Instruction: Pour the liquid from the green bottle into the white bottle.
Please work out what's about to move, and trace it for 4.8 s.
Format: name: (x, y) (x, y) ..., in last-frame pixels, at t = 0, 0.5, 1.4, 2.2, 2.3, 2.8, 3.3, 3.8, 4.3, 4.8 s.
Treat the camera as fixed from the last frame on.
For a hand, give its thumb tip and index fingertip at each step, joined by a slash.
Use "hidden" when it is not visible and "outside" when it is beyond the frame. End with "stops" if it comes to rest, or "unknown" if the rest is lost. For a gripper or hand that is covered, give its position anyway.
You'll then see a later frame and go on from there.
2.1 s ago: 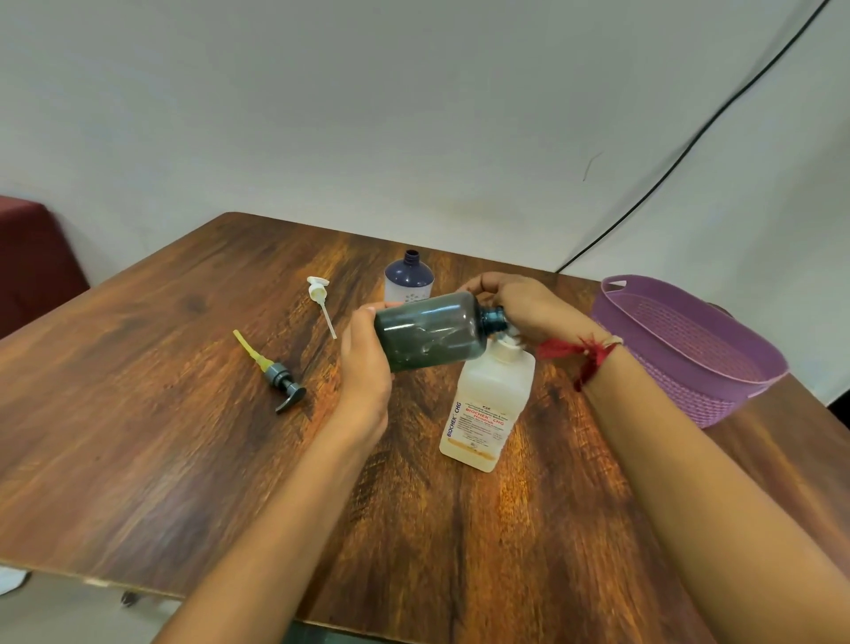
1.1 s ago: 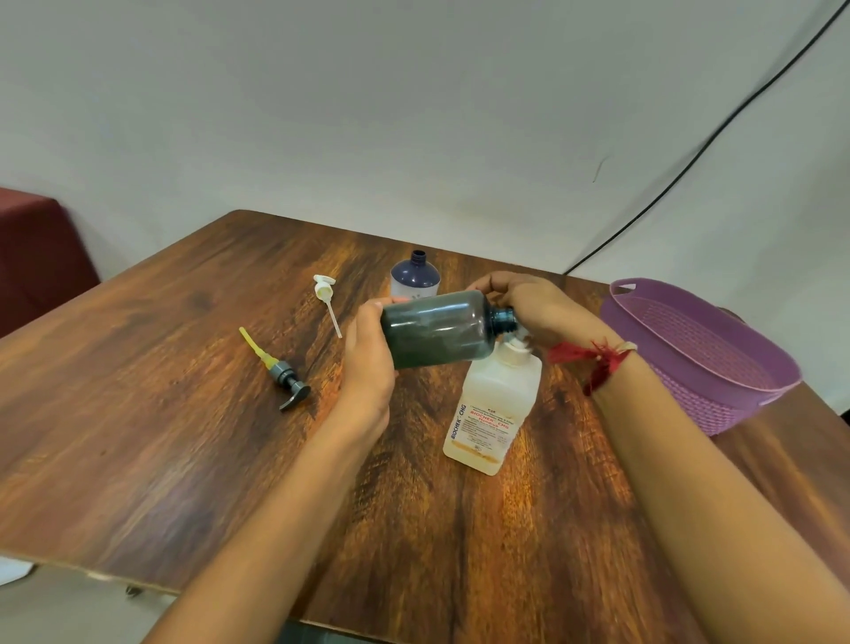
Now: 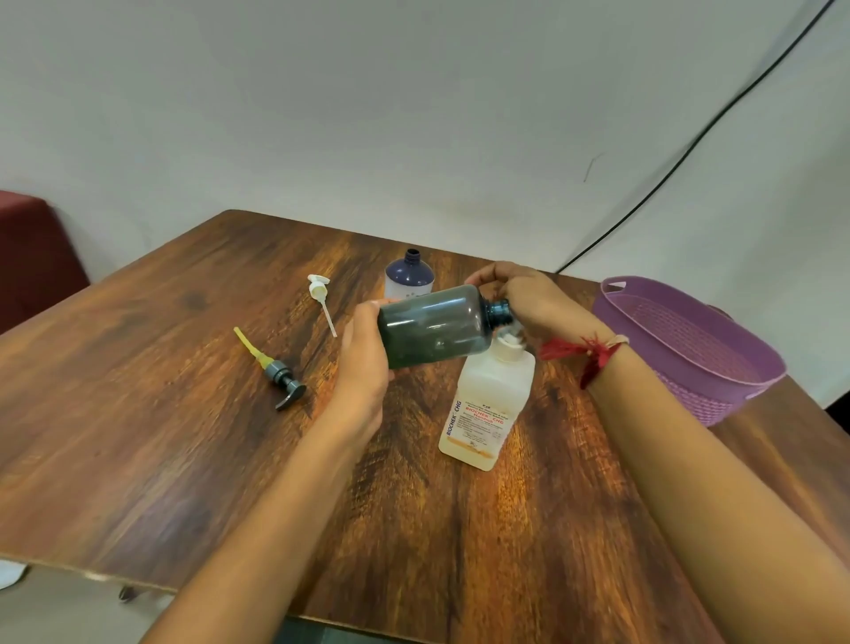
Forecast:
right hand: (493, 292)/(468, 290) (495, 289)/(469, 290) (498, 293)/(471, 304) (495, 293)/(467, 299) (493, 287)/(466, 296) (476, 297)/(462, 304) (487, 286)/(466, 289) (486, 292)/(460, 295) (495, 299)/(465, 307) (487, 288)/(463, 292)

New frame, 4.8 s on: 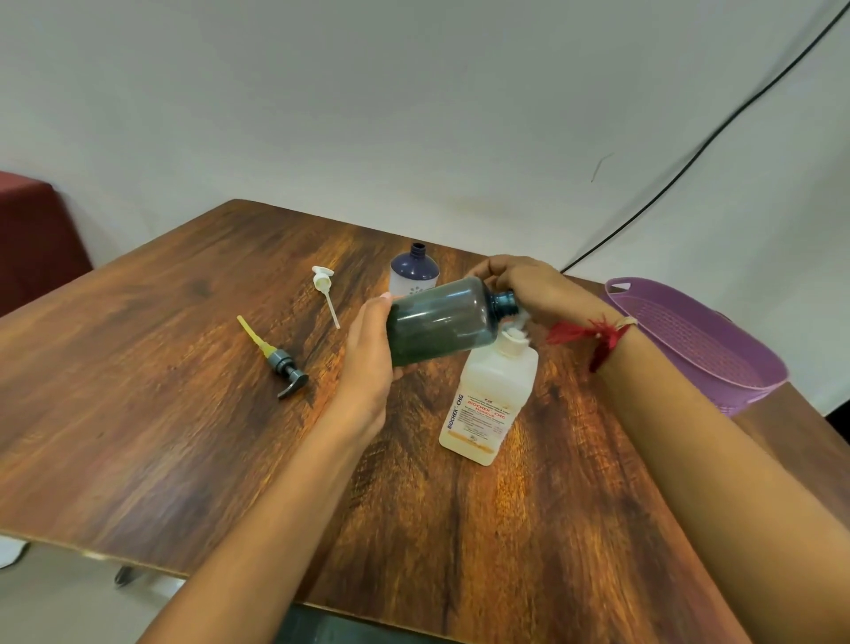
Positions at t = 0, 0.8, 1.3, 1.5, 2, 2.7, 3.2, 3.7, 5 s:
left hand: (387, 289)/(416, 295) (390, 297)/(409, 304) (393, 297)/(410, 304) (392, 297)/(408, 304) (394, 293)/(414, 302) (392, 294)/(410, 300) (390, 298)/(409, 306) (392, 299)/(409, 307) (396, 333)/(411, 313)

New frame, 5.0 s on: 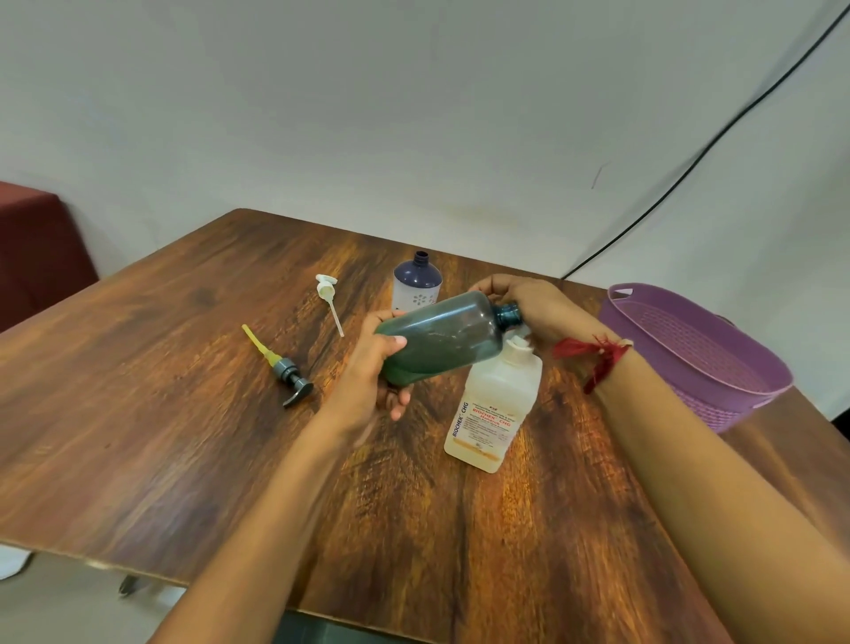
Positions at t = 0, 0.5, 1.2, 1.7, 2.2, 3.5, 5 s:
left hand: (403, 342)/(416, 322) (399, 323)/(421, 329) (396, 304)/(428, 333) (399, 309)/(419, 314) (407, 323)/(430, 329) (391, 315)/(436, 336) (404, 323)/(415, 329)

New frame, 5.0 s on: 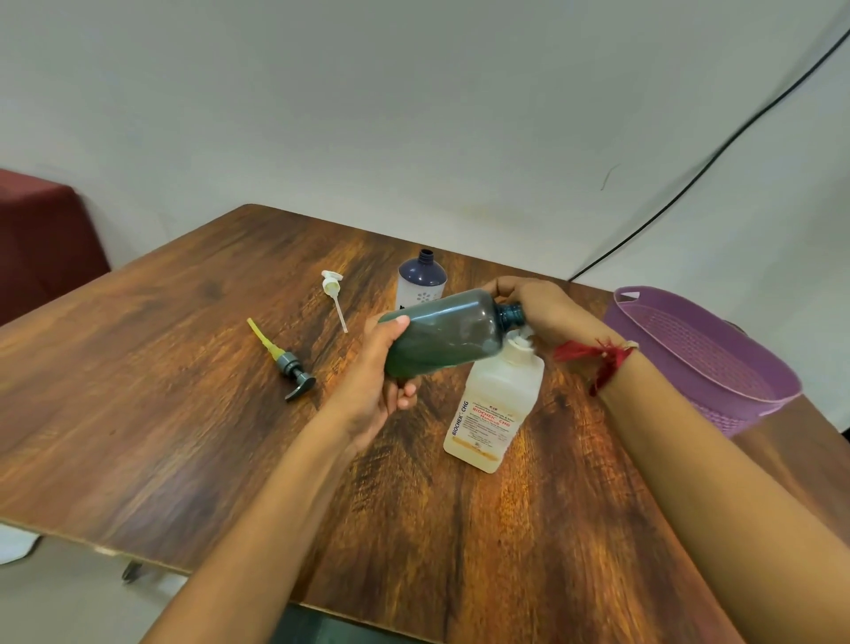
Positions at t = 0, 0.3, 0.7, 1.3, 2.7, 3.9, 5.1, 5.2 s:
left hand: (405, 320)/(417, 327) (403, 316)/(414, 321) (404, 314)/(418, 322) (388, 291)/(421, 302) (388, 292)/(419, 286) (392, 313)/(415, 296) (382, 307)/(425, 317) (377, 303)/(427, 323)

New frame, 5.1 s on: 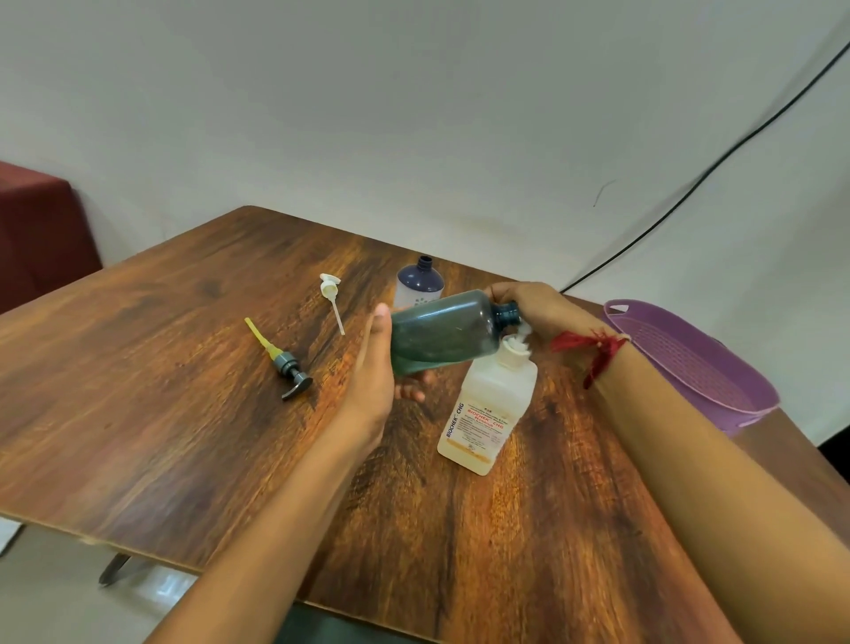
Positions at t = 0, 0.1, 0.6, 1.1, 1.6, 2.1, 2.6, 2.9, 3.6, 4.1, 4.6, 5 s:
left hand: (385, 307)/(425, 319) (382, 303)/(427, 324) (405, 339)/(414, 310) (401, 309)/(420, 320) (405, 308)/(423, 328) (394, 311)/(424, 331) (386, 298)/(431, 333) (380, 296)/(427, 333) stops

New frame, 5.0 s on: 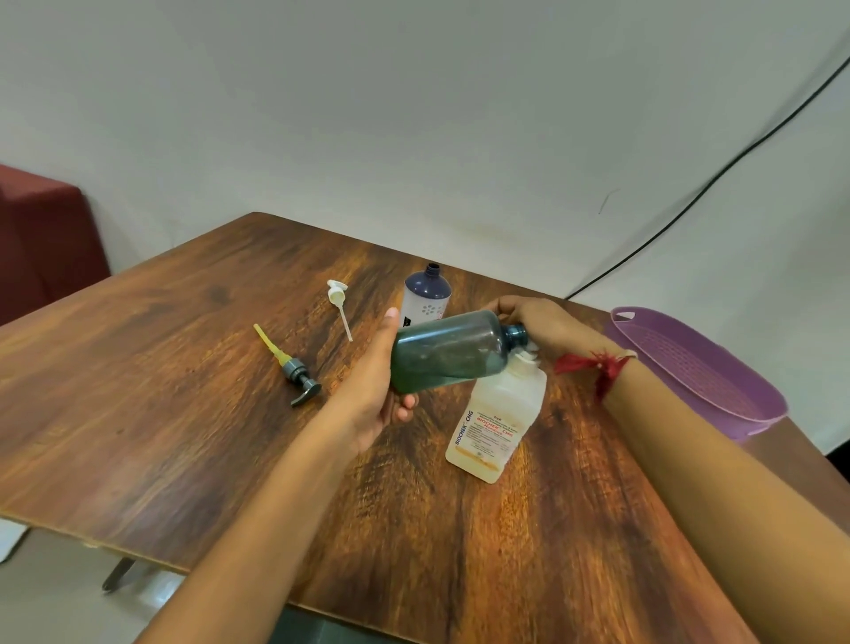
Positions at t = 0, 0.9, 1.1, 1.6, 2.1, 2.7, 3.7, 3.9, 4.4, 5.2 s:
right hand: (504, 322)/(480, 324) (509, 314)/(480, 320) (503, 312)/(477, 326) (517, 324)/(484, 320) (493, 288)/(487, 306) (515, 350)/(526, 309) (520, 344)/(531, 314) (531, 339)/(528, 329) (528, 336)/(530, 326) (521, 336)/(530, 321)

